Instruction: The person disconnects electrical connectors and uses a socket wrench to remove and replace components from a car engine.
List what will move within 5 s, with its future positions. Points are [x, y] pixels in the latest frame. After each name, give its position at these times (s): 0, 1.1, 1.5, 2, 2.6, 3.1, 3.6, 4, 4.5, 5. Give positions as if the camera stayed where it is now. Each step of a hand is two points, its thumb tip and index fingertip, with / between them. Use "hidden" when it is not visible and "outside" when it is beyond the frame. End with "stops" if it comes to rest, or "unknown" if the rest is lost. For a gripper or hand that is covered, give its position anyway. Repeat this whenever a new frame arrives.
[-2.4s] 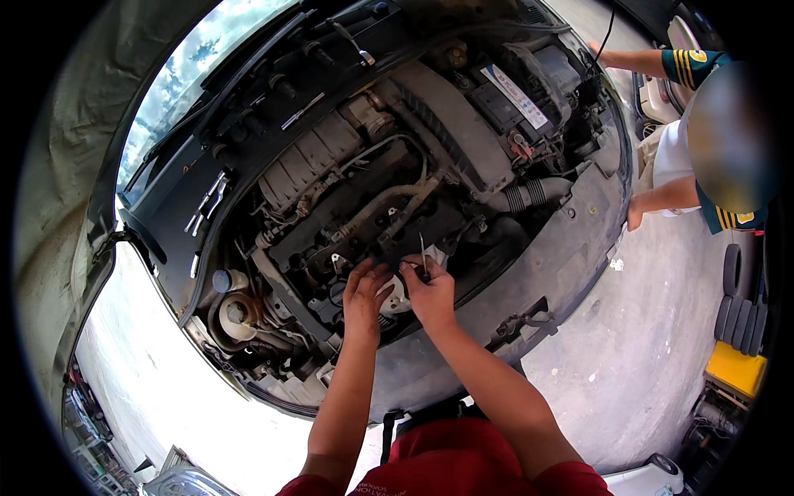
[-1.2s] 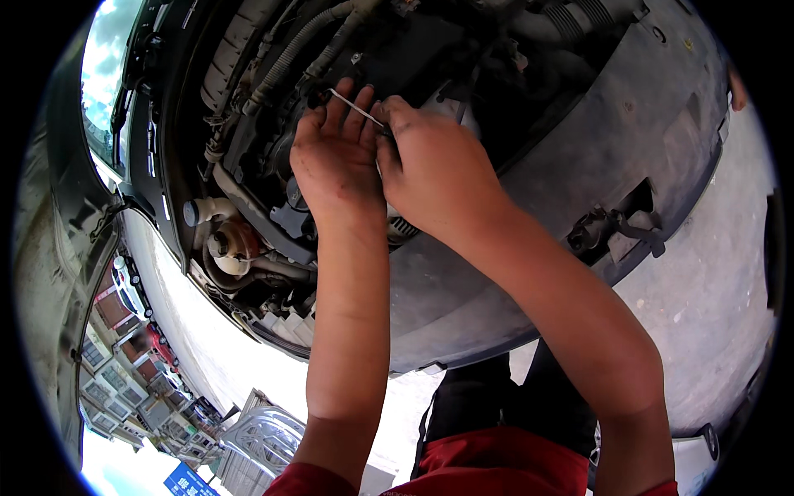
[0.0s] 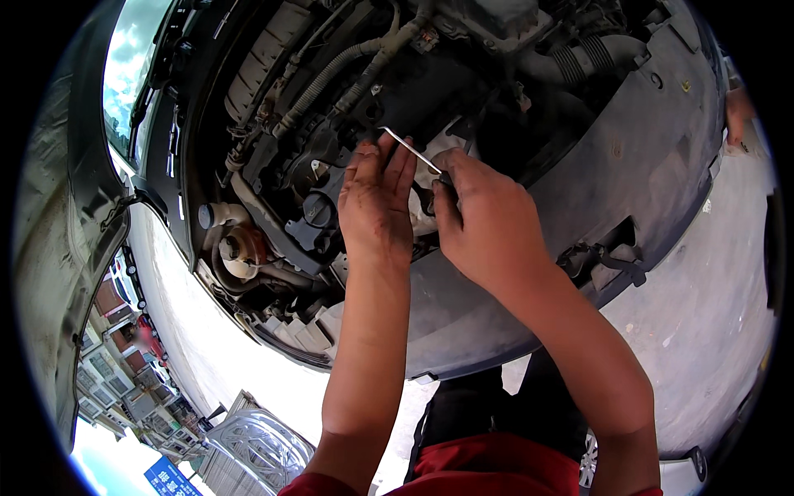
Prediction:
hook pick with dark handle: [437, 171] [508, 150] [520, 140] [435, 47] [249, 9] [185, 62] [167, 104] stops
slim chrome deep socket: [172, 163] [172, 163] [172, 163] [172, 163] [172, 163] [172, 163] [172, 163] [172, 163] [182, 164] [185, 179]
left hand: [366, 148]/[372, 145] [157, 114]/[162, 119] [303, 278]/[298, 263] [346, 288]/[344, 283] [354, 286]/[350, 280] [353, 289]/[351, 284] [356, 284]/[354, 281] [354, 284]/[351, 285] [356, 287]/[355, 282] [351, 292]/[354, 286]
right hand: [443, 186]/[445, 171] [500, 152]/[503, 134] [508, 147]/[518, 129] [409, 56]/[412, 37] [245, 3]/outside [178, 55]/[172, 53] [156, 108]/[157, 103] [186, 142]/[179, 139] [191, 144]/[182, 141] [188, 150]/[176, 147]

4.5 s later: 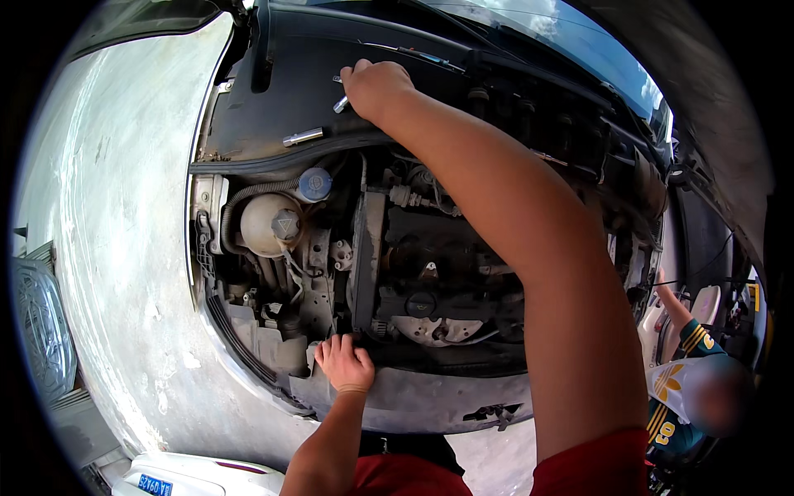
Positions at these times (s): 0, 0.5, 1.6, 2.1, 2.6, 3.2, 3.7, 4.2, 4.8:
long chrome extension bar: [370, 84] [384, 90] [340, 265] [465, 263] [437, 91] [383, 321] [420, 443] [422, 455] [435, 299]
chrome spark plug socket: [303, 136] [303, 136] [303, 136] [303, 136] [297, 142] [327, 279] [389, 415] [386, 425] hidden
slim chrome deep socket: [342, 103] [324, 115] [321, 246] [463, 248] [421, 106] [419, 114] stops
left hand: [358, 347]/[353, 340] [352, 348]/[350, 342] [349, 348]/[346, 341] [289, 195]/[283, 166] [302, 158]/[295, 138] [302, 264]/[334, 281] [375, 391]/[386, 417] [369, 403]/[382, 422] [328, 337]/[325, 334]
right hand: [362, 97]/[355, 76] [352, 95]/[346, 71] [356, 277]/[361, 259] [459, 264]/[466, 251] [443, 108]/[440, 99] [400, 330]/[397, 322] [422, 441]/[417, 441] [422, 462]/[420, 453] [441, 306]/[449, 303]

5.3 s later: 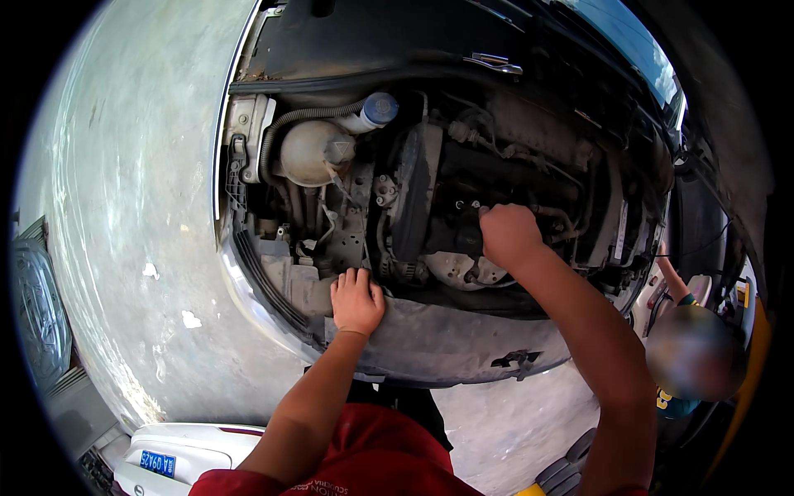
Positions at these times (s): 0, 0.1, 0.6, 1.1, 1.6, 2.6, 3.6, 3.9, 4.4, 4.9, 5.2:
ratchet wrench with black grip: [468, 60] [468, 60] [468, 60] [465, 61] [462, 62] [462, 267] [456, 186] [434, 205] [426, 215] [439, 174] [436, 184]
left hand: [371, 283]/[366, 280] [373, 283]/[368, 280] [374, 285]/[369, 280] [373, 285]/[368, 281] [369, 285]/[364, 282] [449, 309]/[445, 273] [436, 187]/[447, 172] [424, 225]/[413, 216] [424, 243]/[416, 243] [421, 192]/[407, 180] [418, 215]/[403, 177]
right hand: [491, 230]/[490, 219] [487, 224]/[485, 213] [483, 215]/[483, 215] [467, 76]/[461, 60] [457, 70]/[443, 48] [492, 264]/[509, 235] [495, 202]/[483, 200] [488, 195]/[471, 190] [464, 209]/[470, 194] [459, 168]/[458, 189] [452, 177]/[459, 201]

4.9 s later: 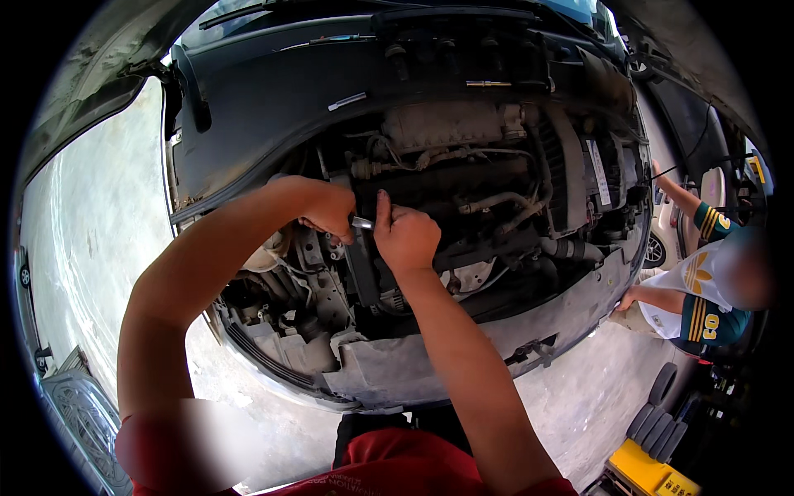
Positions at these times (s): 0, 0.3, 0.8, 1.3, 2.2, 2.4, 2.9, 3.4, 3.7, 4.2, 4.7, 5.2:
ratchet wrench with black grip: [355, 222] [347, 238] [348, 277] [407, 302] [452, 281] [412, 290] [370, 256] [436, 279] [355, 235] [418, 290] [451, 280] [431, 298]
left hand: [347, 245]/[332, 239] [347, 270]/[318, 244] [365, 303]/[340, 296] [428, 305]/[408, 320] [470, 297]/[469, 313] [412, 316]/[403, 314] [221, 136]/[213, 128] [254, 125]/[243, 104] [252, 124]/[243, 102] [245, 127]/[232, 103] [239, 132]/[228, 107] [247, 127]/[238, 102]
right hand: [374, 206]/[384, 224] [366, 220]/[383, 239] [361, 258]/[383, 264] [382, 237]/[393, 226] [402, 245]/[409, 242] [398, 228]/[405, 232] [407, 211]/[410, 218] [387, 244]/[393, 239] [403, 204]/[407, 211] [388, 246]/[392, 242] [401, 249]/[402, 243] [400, 252]/[397, 250]

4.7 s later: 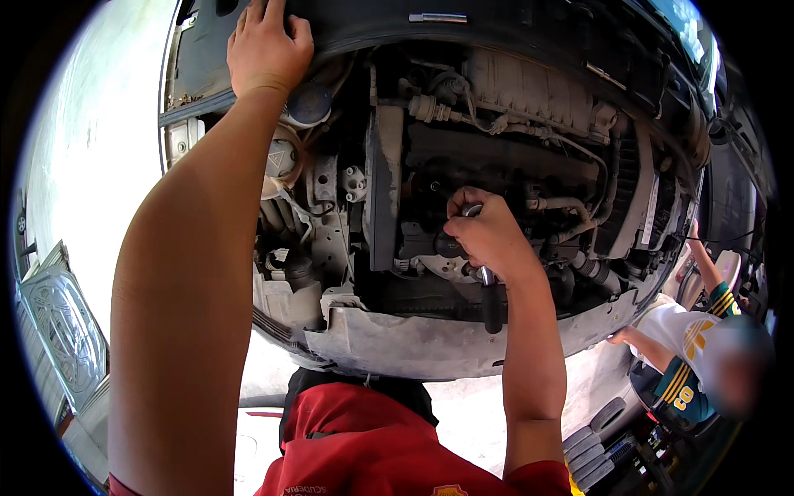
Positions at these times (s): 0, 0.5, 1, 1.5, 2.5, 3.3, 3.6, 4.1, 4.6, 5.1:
ratchet wrench with black grip: [489, 278] [462, 290] [438, 275] [402, 271] [471, 247] [473, 248] [439, 258] [472, 254] [470, 226] [467, 247]
left hand: [272, 18]/outside [284, 16]/outside [288, 15]/outside [283, 18]/outside [446, 218]/[454, 211] [458, 209]/[470, 196] [452, 209]/[465, 196] [457, 221]/[467, 204] [450, 216]/[467, 185] [445, 225]/[464, 193]
right hand: [442, 221]/[445, 213] [439, 224]/[437, 220] [432, 211]/[434, 203] [438, 214]/[453, 205] [469, 262]/[477, 247] [450, 256]/[468, 241] [436, 271]/[455, 248] [444, 254]/[460, 239] [452, 232]/[464, 213] [436, 238]/[448, 221]

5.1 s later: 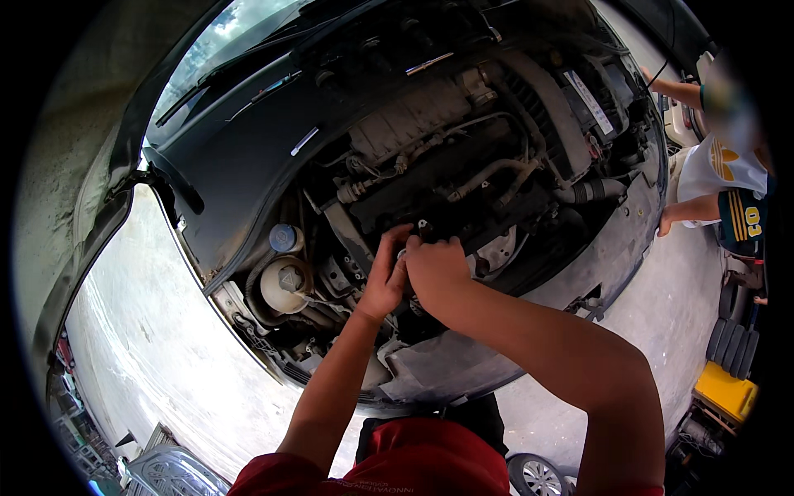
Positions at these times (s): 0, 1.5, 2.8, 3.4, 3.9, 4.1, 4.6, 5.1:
ratchet wrench with black grip: [434, 258] [248, 209] stops
long chrome extension bar: hidden hidden [397, 239] [417, 231] [420, 224] stops
left hand: [411, 254]/[410, 224] [362, 315]/[360, 300] [380, 337]/[375, 338] stops
right hand: [416, 266]/[417, 249] [379, 233]/[395, 228] [397, 238]/[393, 229] [402, 237]/[405, 226] [398, 228]/[413, 220] stops

